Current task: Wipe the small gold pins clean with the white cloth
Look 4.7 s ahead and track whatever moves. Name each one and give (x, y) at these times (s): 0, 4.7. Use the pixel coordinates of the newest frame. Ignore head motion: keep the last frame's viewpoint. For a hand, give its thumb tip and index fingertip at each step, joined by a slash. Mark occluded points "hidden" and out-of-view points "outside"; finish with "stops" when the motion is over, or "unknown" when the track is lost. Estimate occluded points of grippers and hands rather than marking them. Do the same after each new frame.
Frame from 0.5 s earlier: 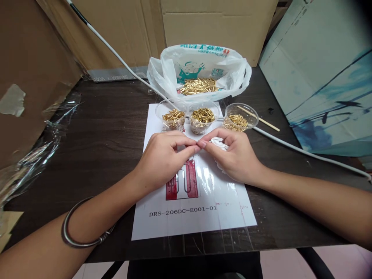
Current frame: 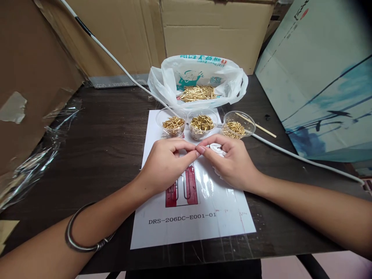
small gold pin: (196, 148) (203, 155)
left hand: (201, 151)/(202, 154) (202, 159)/(206, 165)

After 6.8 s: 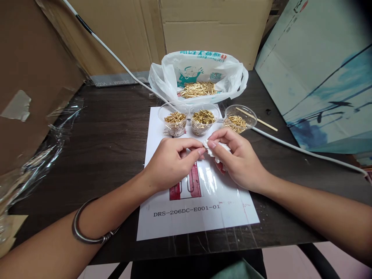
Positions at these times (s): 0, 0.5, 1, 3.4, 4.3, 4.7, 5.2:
crumpled white cloth: (219, 151) (218, 151) (219, 150) (246, 206) (214, 149) (212, 151) (212, 152)
small gold pin: (206, 148) (204, 149) (204, 149) (198, 155) stops
left hand: (205, 150)/(208, 155) (204, 151)/(208, 155) (203, 151)/(206, 155) (199, 157)/(196, 160) (197, 160)/(197, 162) stops
right hand: (209, 143)/(209, 143) (207, 148)/(209, 150) (207, 147)/(206, 149) (230, 194)/(227, 191) (202, 151)/(203, 152) (200, 155)/(200, 156) (201, 155)/(199, 155)

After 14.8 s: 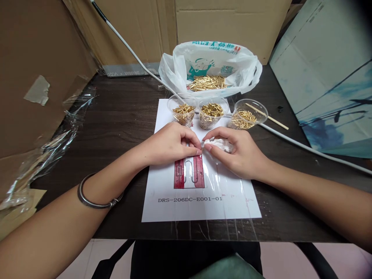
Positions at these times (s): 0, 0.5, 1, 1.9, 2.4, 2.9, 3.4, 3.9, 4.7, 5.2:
crumpled white cloth: (219, 144) (220, 147) (219, 148) hidden hidden (270, 127) hidden hidden (272, 90) (275, 89)
small gold pin: (201, 148) (202, 148) (202, 147) (206, 141) (205, 142) (205, 139) (208, 136) stops
left hand: (200, 152)/(202, 153) (200, 149)/(202, 152) (200, 148)/(202, 152) (205, 145)/(204, 147) (206, 145)/(204, 148) (205, 142)/(205, 144) (209, 141)/(207, 142) (209, 140)/(208, 140) (207, 142)/(205, 142) (208, 141)/(205, 143)
right hand: (208, 147)/(204, 144) (206, 150)/(206, 150) (205, 149)/(207, 151) unknown

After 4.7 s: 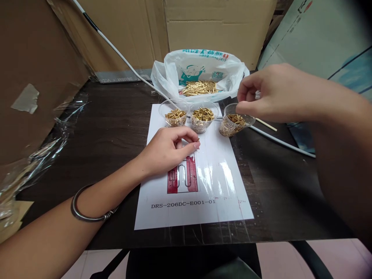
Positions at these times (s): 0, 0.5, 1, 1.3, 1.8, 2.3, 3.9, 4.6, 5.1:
crumpled white cloth: (257, 95) (260, 95) (232, 124) (224, 140) (222, 140) (220, 142) hidden (219, 141) (215, 140)
small gold pin: hidden (233, 109) (201, 133) (197, 141) (199, 142) (196, 143) hidden hidden hidden
right hand: (242, 108)/(242, 109) (240, 112)/(238, 109) (209, 135)/(203, 139) (200, 141)/(200, 144) (200, 141)/(204, 147) (199, 144)/(202, 149) unknown

